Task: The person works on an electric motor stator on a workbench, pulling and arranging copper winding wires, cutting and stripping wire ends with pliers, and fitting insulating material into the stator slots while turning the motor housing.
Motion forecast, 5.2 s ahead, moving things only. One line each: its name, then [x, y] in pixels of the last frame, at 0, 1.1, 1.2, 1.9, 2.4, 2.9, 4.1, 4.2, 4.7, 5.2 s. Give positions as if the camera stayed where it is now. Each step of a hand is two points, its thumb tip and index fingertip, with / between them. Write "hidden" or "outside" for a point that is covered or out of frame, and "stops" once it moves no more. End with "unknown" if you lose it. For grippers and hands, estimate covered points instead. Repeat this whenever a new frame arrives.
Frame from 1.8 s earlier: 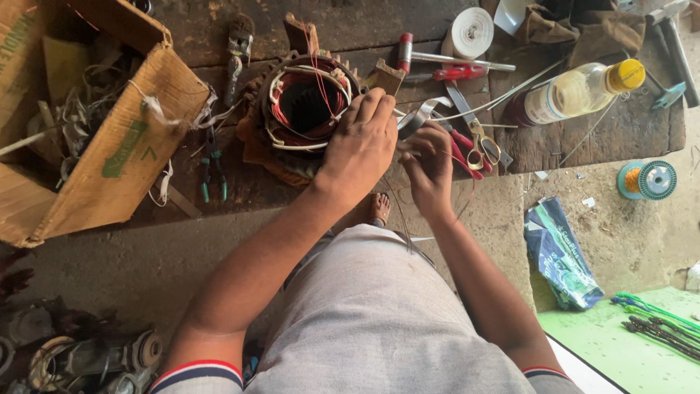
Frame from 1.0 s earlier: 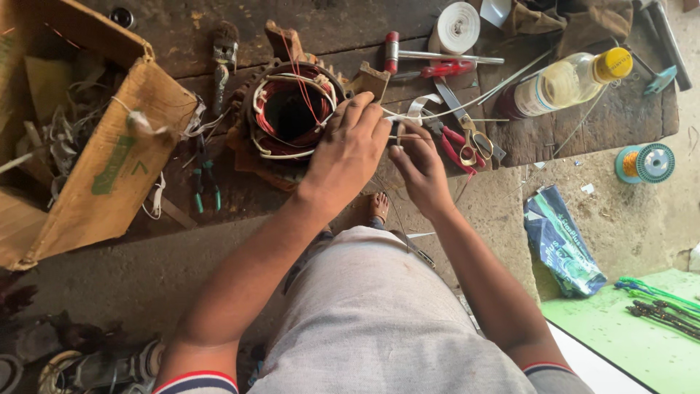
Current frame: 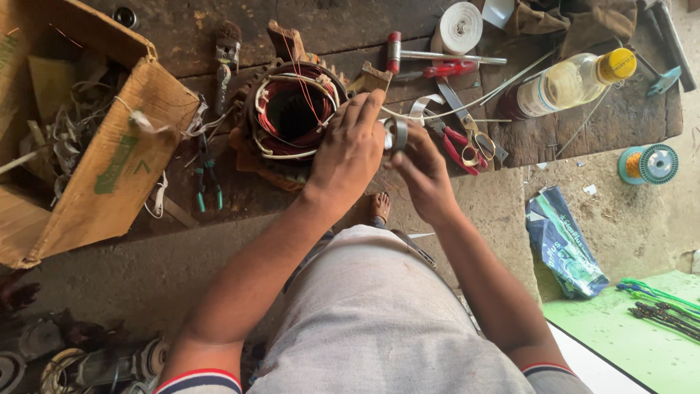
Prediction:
black electrical tape roll: [396, 135] [387, 152] [388, 156] [399, 136] [390, 132] [399, 153] [513, 235] [531, 223] [503, 113] [476, 98]
left hand: [376, 129]/[372, 128] [375, 132]/[374, 117] [375, 131]/[374, 117] [375, 132]/[372, 122] [375, 137]/[371, 120] [392, 137]/[389, 130] [404, 136]/[402, 125] [406, 145]/[399, 127] [407, 133]/[405, 126] [340, 217]/[337, 209]
right hand: [397, 157]/[396, 135] [388, 167]/[388, 158] [391, 177]/[388, 160] [394, 156]/[403, 127] [379, 161]/[385, 137] [383, 167]/[391, 129] [500, 250]/[473, 251] [510, 246]/[487, 233] [474, 125]/[481, 105] [645, 36]/[634, 20]

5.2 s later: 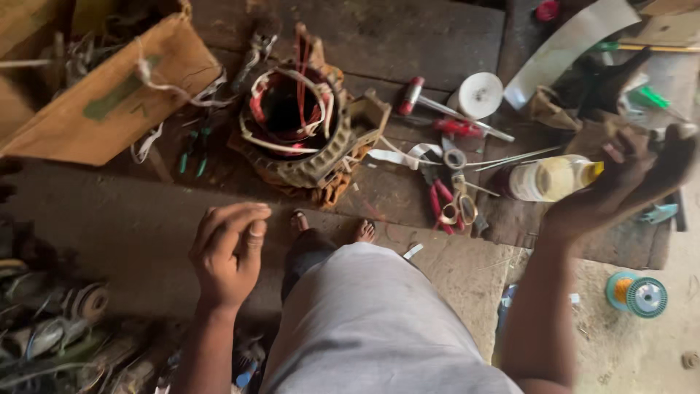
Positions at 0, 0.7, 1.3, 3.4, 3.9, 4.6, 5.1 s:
left hand: [266, 217]/[267, 209] [305, 139]/[282, 113] [307, 107]/[318, 120] [302, 161]/[313, 155] [294, 149]/[292, 139] [326, 143]/[317, 135] [229, 77]/[239, 82]
right hand: [610, 156]/[607, 139] [389, 217]/[386, 197] [382, 233]/[408, 196] outside [349, 191]/[349, 159] [386, 187]/[386, 185] [393, 231]/[403, 203]

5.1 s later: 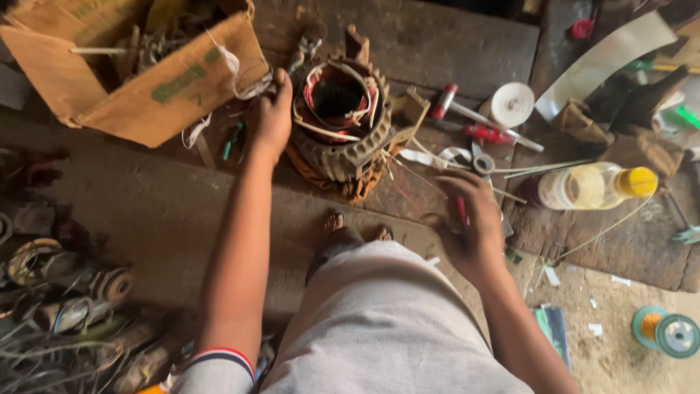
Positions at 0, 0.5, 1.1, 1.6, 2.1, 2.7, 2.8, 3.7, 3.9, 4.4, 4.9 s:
long white insulating sleeve: [544, 169] [544, 169] [544, 169] [544, 169] [544, 169] [544, 169] [544, 169] [575, 170] [604, 181] [476, 217] [408, 59]
left hand: [288, 66]/[294, 73] outside outside [335, 53]/[351, 55] [347, 58]/[353, 83] [341, 61]/[341, 61] [340, 52]/[334, 48] [312, 179]/[304, 175] [372, 204]/[368, 191] [357, 190]/[369, 179] [332, 56]/[330, 51]
right hand: [428, 214]/[441, 187] [495, 233]/[512, 216] [333, 81]/[326, 47] [393, 81]/[392, 69] [406, 176]/[406, 174] [395, 185]/[406, 160] [448, 186]/[477, 154] [499, 158]/[503, 137] [441, 207]/[438, 185] [435, 222]/[434, 202] [463, 70]/[462, 61]

